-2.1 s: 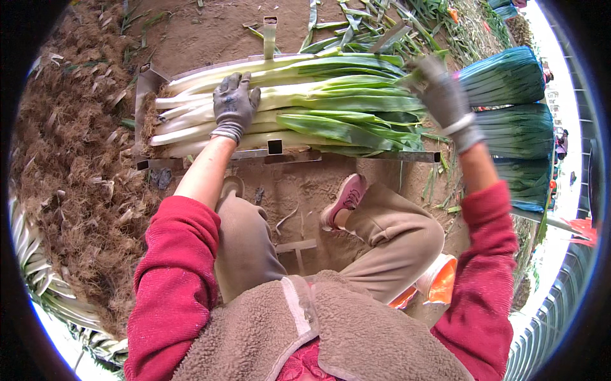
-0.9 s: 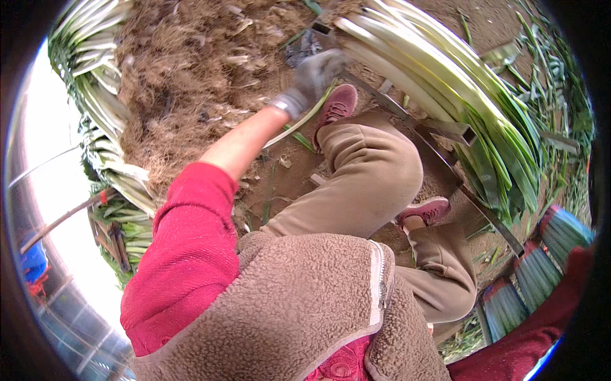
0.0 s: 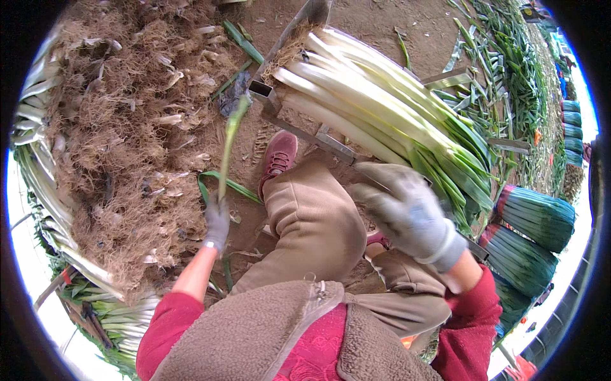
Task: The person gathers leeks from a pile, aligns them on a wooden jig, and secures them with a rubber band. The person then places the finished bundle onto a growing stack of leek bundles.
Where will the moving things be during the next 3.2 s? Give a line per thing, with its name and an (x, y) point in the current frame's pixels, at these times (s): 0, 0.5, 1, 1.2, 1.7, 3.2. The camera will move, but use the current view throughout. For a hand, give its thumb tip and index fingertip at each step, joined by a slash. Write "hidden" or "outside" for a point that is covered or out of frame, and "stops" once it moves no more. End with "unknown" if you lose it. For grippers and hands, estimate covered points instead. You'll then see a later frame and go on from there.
thin leek: (226, 157) (418, 144) (371, 100) hidden hidden hidden
handful of leeks: hidden (75, 263) (75, 263) (75, 263) (80, 262) (50, 197)
left hand: (223, 197)/(218, 190) (414, 150)/(428, 133) (328, 102)/(333, 85) (257, 211)/(257, 196) (102, 241)/(91, 233) (85, 198)/(77, 178)
right hand: (375, 210)/(357, 189) (458, 170)/(449, 141) (392, 95)/(385, 86) (397, 87)/(392, 78) (414, 171)/(408, 141) (356, 227)/(353, 204)

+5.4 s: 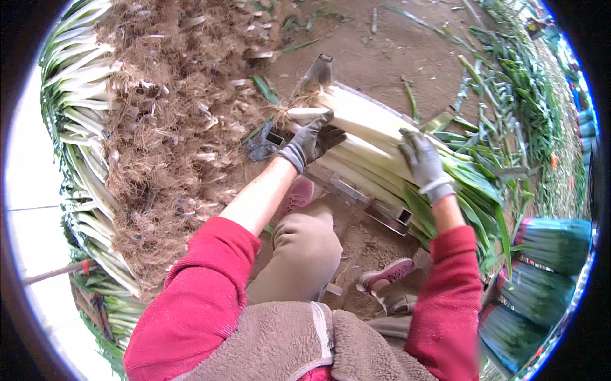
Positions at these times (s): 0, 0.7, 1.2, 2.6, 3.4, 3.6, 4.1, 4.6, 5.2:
handful of leeks: (387, 136) (389, 138) (396, 123) (422, 148) (431, 162) (426, 157) hidden hidden hidden
left hand: (326, 114)/(333, 115) (363, 142)/(375, 129) (382, 161)/(396, 148) (357, 117)/(361, 104) (375, 127)/(373, 120) (373, 128)/(373, 121) (374, 133)/(373, 130) (382, 131)/(381, 125) (320, 192)/(320, 182)
right hand: (396, 149)/(400, 129) (424, 147)/(423, 136) (442, 163)/(441, 142) (371, 127)/(368, 116) (444, 163)/(451, 159) (471, 178)/(470, 177) (493, 231)/(497, 232) (437, 170)/(447, 160) (418, 159)/(423, 142)

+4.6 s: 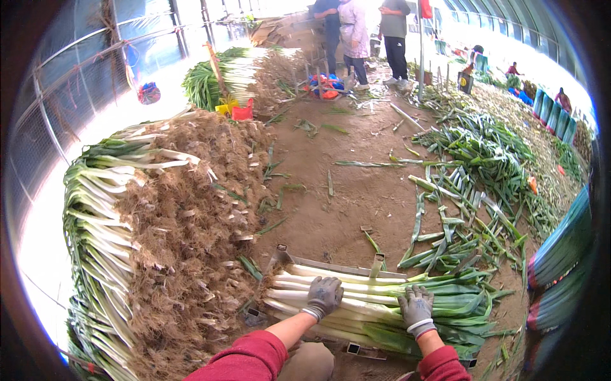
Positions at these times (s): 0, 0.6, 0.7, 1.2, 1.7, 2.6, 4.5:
handful of leeks: hidden (106, 308) (106, 308) (106, 308) (113, 305) (121, 352) outside
left hand: (340, 288)/(340, 283) (297, 344)/(298, 336) (269, 370)/(271, 364) outside (133, 314)/(120, 315) (171, 378)/outside (39, 225)/(80, 191)
right hand: (397, 299)/(407, 285) (365, 303)/(371, 287) (334, 334)/(334, 314) (290, 367)/(289, 360) (283, 370)/(282, 362) outside/(252, 376) (480, 330)/(537, 264)

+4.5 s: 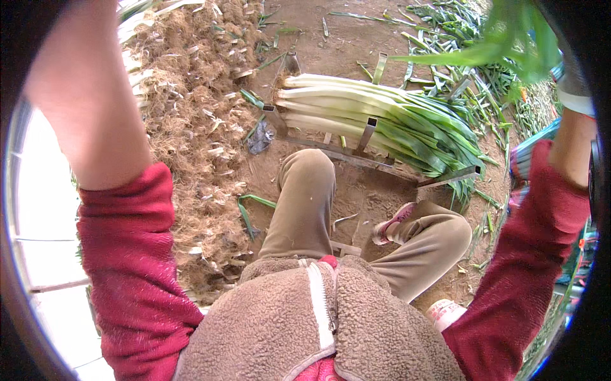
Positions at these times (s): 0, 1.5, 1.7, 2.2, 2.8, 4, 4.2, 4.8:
handful of leeks: (506, 43) (370, 114) (379, 119) (374, 117) (359, 108) (355, 107) (362, 104) hidden
right hand: (477, 24)/outside (379, 126)/(372, 113) (376, 125)/(371, 115) (430, 128)/(439, 118) (398, 120)/(405, 105) (392, 123)/(392, 110) (396, 124)/(402, 109) (415, 122)/(424, 110)

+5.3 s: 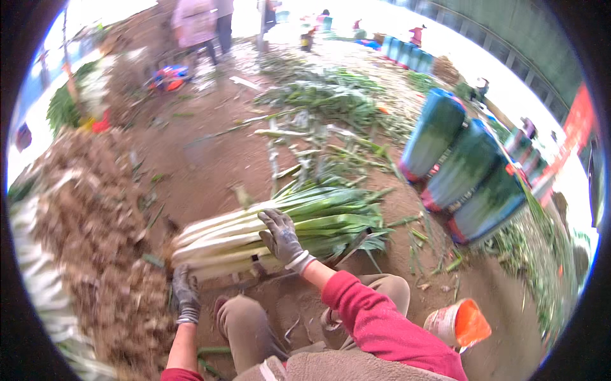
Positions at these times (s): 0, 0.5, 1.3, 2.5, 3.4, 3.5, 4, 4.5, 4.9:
handful of leeks: hidden hidden hidden (157, 197) (249, 229) (250, 225) (254, 222) (261, 219) (264, 218)
left hand: (194, 275)/(187, 264) (212, 378)/(203, 373) outside (172, 231)/(169, 207) (207, 259)/(203, 244) (203, 257)/(200, 240) (195, 249)/(193, 238) (223, 239)/(224, 218) (275, 227)/(280, 211)
right hand: (262, 232)/(261, 218) (216, 309)/(216, 304) (214, 318)/(212, 315) (208, 331)/(201, 324) (269, 232)/(261, 214) (277, 218)/(274, 204) (342, 203)/(335, 194) (298, 219)/(295, 210) (291, 217)/(299, 218)

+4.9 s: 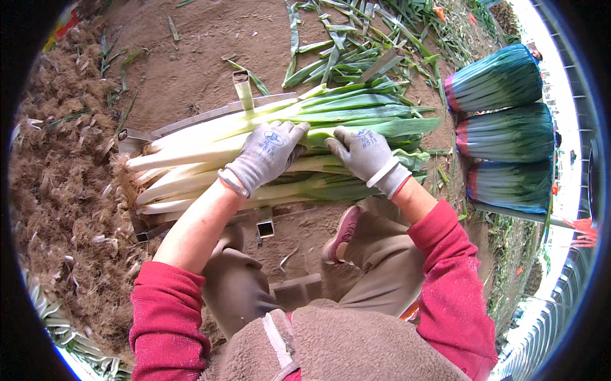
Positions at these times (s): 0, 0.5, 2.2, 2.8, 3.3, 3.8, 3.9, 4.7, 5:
handful of leeks: (282, 141) (242, 130) (227, 120) (259, 115) (234, 118) hidden hidden hidden hidden
left hand: (294, 146)/(305, 122) (283, 146)/(284, 112) (250, 148)/(238, 130) (242, 149)/(230, 122) (252, 140)/(238, 122) (253, 129)/(239, 111) (222, 178)/(206, 157) (113, 336)/(115, 331) (104, 329)/(105, 321)
right hand: (326, 144)/(337, 144) outside (266, 101)/(275, 102) (265, 104)/(277, 107) (298, 108)/(292, 97) (293, 89)/(293, 79) (286, 81)/(291, 65) (224, 299)/(219, 294) (212, 307)/(204, 300)

